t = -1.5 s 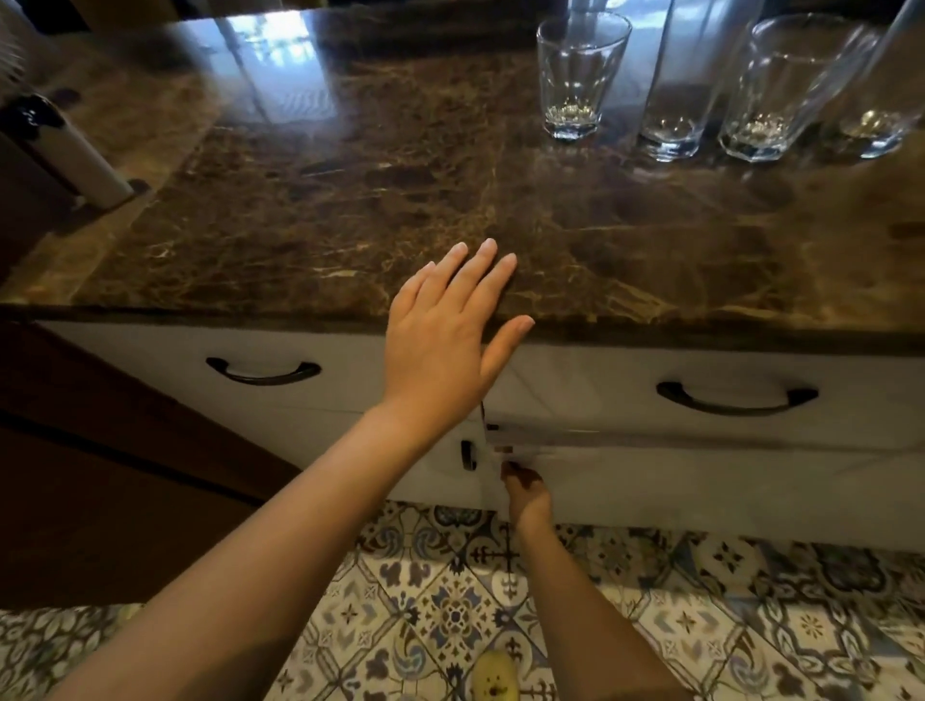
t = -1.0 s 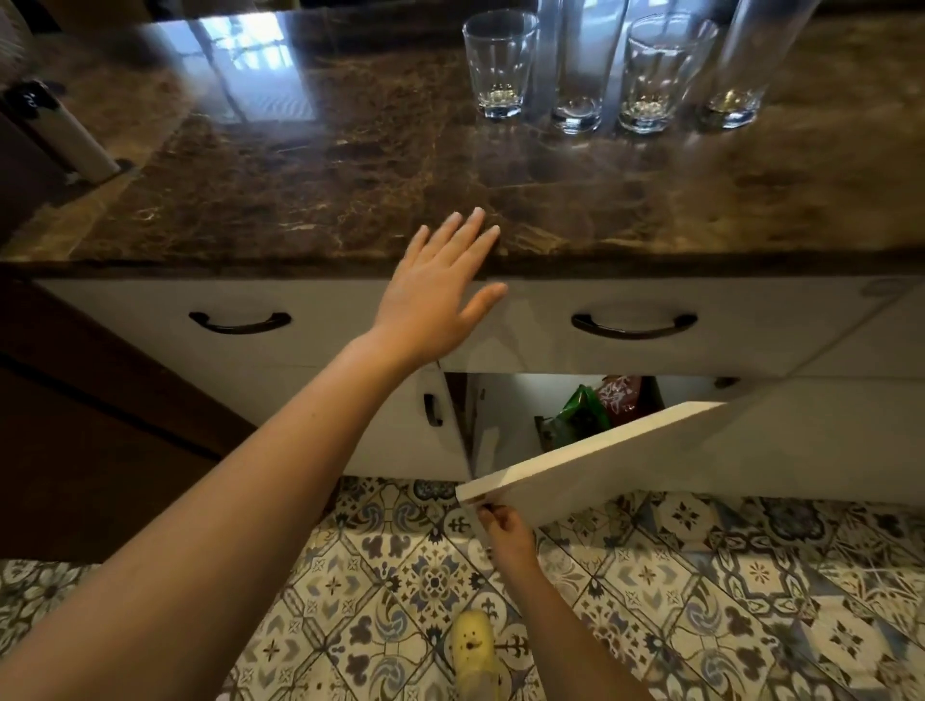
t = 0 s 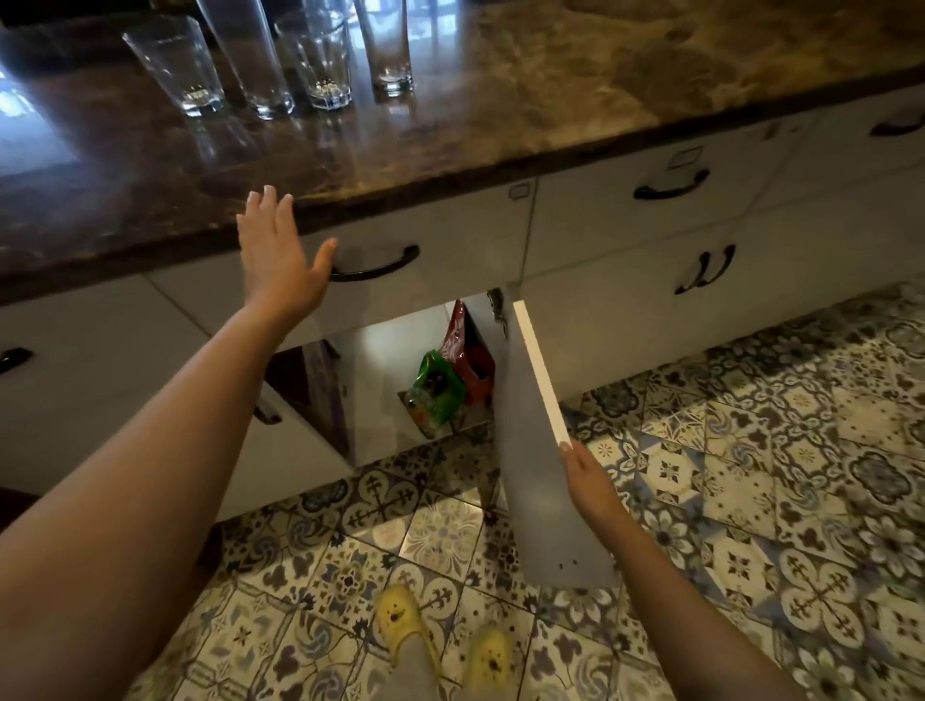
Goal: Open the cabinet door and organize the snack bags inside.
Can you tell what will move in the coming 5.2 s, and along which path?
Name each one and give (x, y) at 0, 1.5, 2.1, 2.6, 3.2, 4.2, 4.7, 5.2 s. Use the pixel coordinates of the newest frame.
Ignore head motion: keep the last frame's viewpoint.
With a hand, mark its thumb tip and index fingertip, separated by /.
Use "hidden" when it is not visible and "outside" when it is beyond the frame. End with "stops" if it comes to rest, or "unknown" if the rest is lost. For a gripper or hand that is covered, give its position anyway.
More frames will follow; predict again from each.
white cabinet door: (542, 463) (589, 444) stops
green snack bag: (437, 390) (437, 390) (437, 390) (437, 390) (437, 382) (412, 327) (406, 314) (406, 317)
red snack bag: (468, 351) (468, 351) (468, 351) (468, 351) (474, 354) (447, 298) (445, 284) (438, 297)
clear snack bag with red trim: hidden hidden (463, 413) (463, 413) (454, 412) (430, 346) (427, 332) (425, 339)
left hand: (330, 237)/(282, 192) (369, 345)/(368, 309) (416, 464)/(408, 475) (441, 442)/(433, 433) (436, 407)/(416, 397) (416, 348)/(406, 338) (415, 346)/(401, 322) (416, 351)/(404, 330)
right hand: (565, 442)/(559, 438) (471, 403)/(484, 369) (458, 453)/(475, 453) (457, 424)/(462, 420) (465, 406)/(462, 410) (436, 347)/(440, 340) (433, 330)/(437, 327) (440, 348)/(442, 338)

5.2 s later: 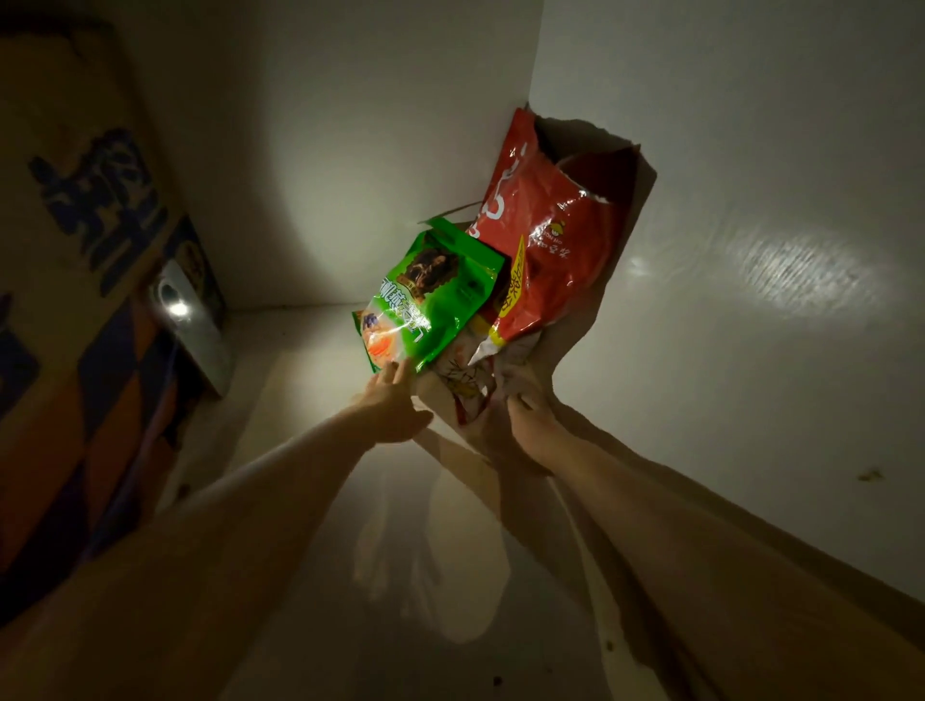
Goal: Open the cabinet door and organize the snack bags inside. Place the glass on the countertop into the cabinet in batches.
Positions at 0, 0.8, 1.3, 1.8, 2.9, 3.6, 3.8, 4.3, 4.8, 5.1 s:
green snack bag: (428, 293) (418, 326) (418, 326) hidden hidden hidden hidden hidden hidden hidden
red snack bag: (552, 224) (573, 263) hidden hidden hidden hidden hidden hidden hidden hidden
clear snack bag with red trim: (471, 376) (484, 395) (484, 395) hidden hidden hidden hidden hidden hidden hidden
left hand: (433, 414)/(411, 353) outside outside unknown
right hand: (506, 416)/(509, 393) outside outside unknown

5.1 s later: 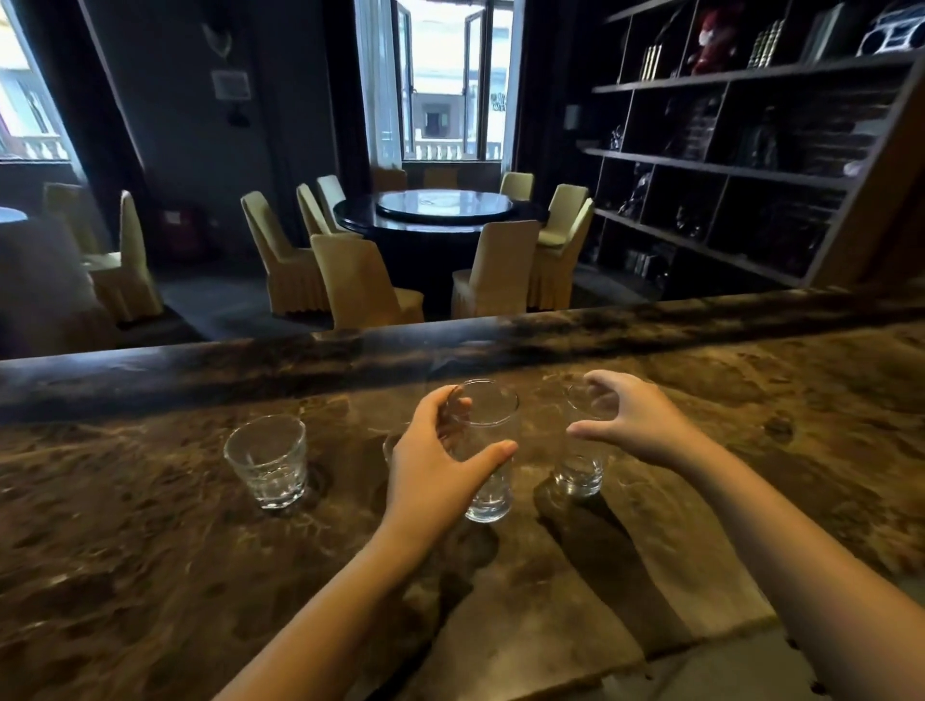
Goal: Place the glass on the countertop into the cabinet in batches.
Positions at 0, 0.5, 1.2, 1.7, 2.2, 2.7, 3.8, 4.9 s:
short faceted glass: (270, 463) (270, 463) (270, 463) (270, 463) (270, 463) (278, 459) outside outside
tall clear glass: (484, 449) (567, 436) (579, 420) (570, 431) (570, 431) (570, 431) (570, 431) hidden
short faceted glass: (396, 455) (396, 455) (396, 455) (396, 455) (417, 468) (367, 459) outside outside
tall clear glass: (585, 437) (630, 431) (625, 420) (620, 429) (620, 429) (620, 429) (620, 429) hidden
left hand: (510, 445)/(466, 380) (598, 427)/(555, 380) (602, 415)/(559, 371) (495, 410)/(465, 341) (299, 475)/(217, 392) (298, 476)/(263, 420) outside/(393, 699) outside
right hand: (560, 429)/(583, 370) (609, 422)/(621, 366) (604, 412)/(616, 357) (510, 423)/(517, 344) (396, 485)/(415, 407) (334, 469)/(372, 399) outside/(483, 663) outside

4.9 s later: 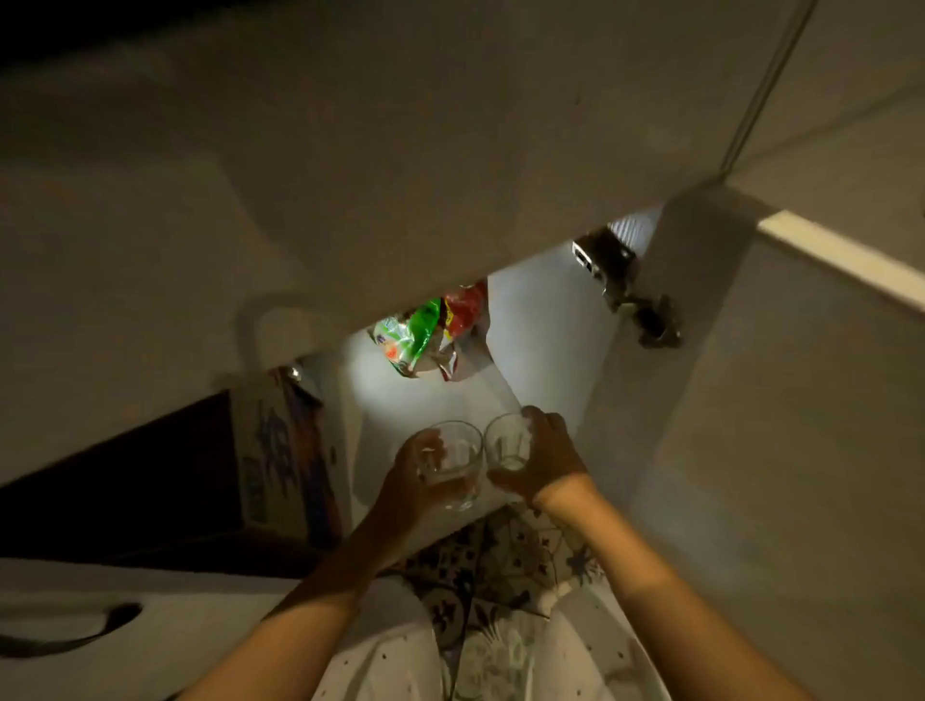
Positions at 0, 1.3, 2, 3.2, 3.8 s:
short faceted glass: (449, 463) (455, 439) (483, 398) (498, 389) (498, 389)
short faceted glass: (510, 448) (506, 426) (514, 418) stops
left hand: (475, 486)/(443, 436) (472, 449)/(444, 423) (494, 414)/(467, 379) (480, 421)/(473, 389) (506, 541)/(498, 537)
right hand: (482, 474)/(518, 409) (494, 432)/(521, 396) (497, 447)/(500, 462) (523, 452)/(529, 446) (575, 563)/(584, 551)

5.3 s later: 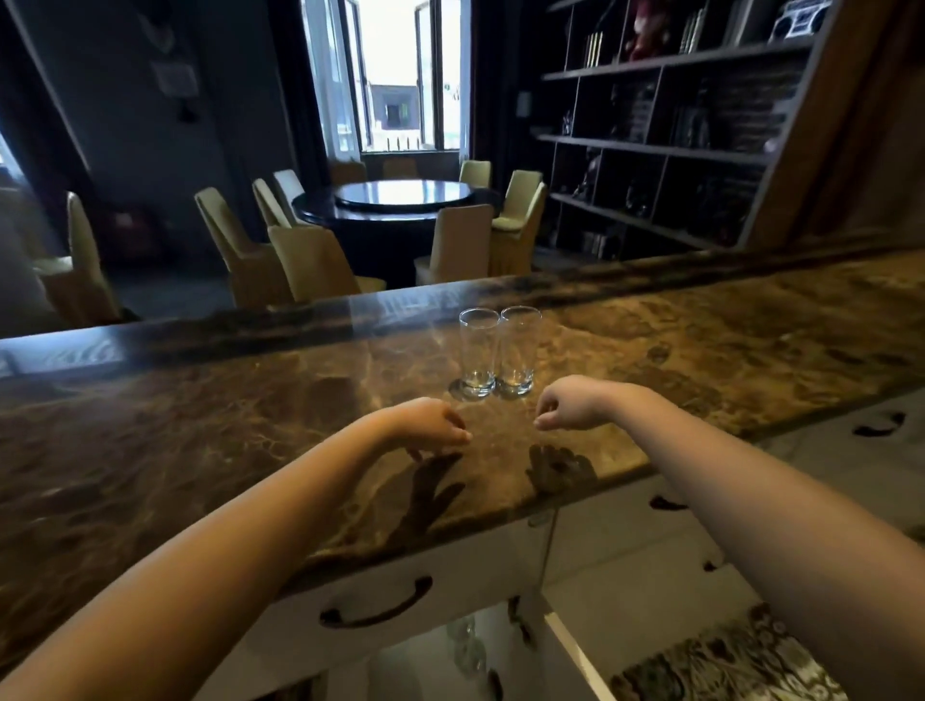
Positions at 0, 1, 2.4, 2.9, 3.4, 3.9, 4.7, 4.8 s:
tall clear glass: (478, 353) (472, 333) (383, 542) (342, 663) outside outside (424, 664) (427, 660)
tall clear glass: (519, 350) (507, 329) (451, 536) (371, 646) outside outside (432, 690) (432, 688)
left hand: (471, 437)/(469, 430) (496, 358)/(479, 315) (437, 550)/(425, 478) outside/(406, 632) outside outside/(414, 682) (436, 662)/(423, 629) (439, 659)/(428, 625)
right hand: (531, 423)/(538, 423) (499, 339)/(525, 303) (447, 524)/(473, 457) (421, 687)/(454, 617) outside/(483, 690) outside/(471, 674) (435, 682)/(452, 648) (435, 681)/(451, 648)

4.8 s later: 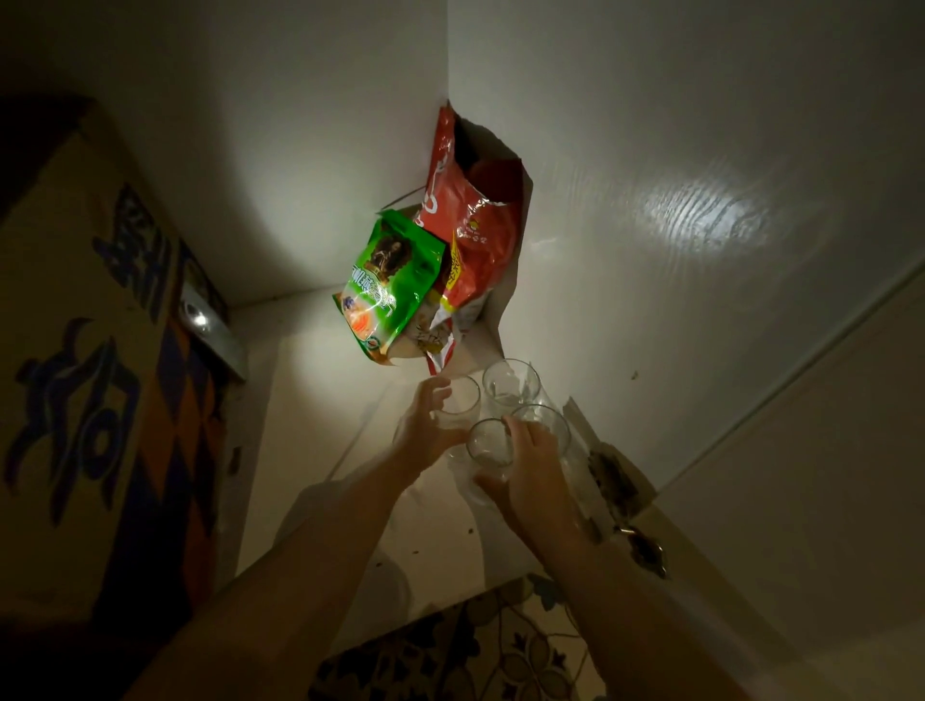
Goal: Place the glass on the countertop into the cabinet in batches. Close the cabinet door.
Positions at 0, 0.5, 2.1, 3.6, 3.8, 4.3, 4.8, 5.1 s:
tall clear glass: (457, 409) (463, 391) (475, 376) stops
tall clear glass: (490, 452) (484, 434) (497, 424) stops
left hand: (473, 437)/(446, 385) (474, 423)/(448, 366) outside unknown
right hand: (470, 470)/(501, 414) (465, 454)/(504, 396) outside unknown

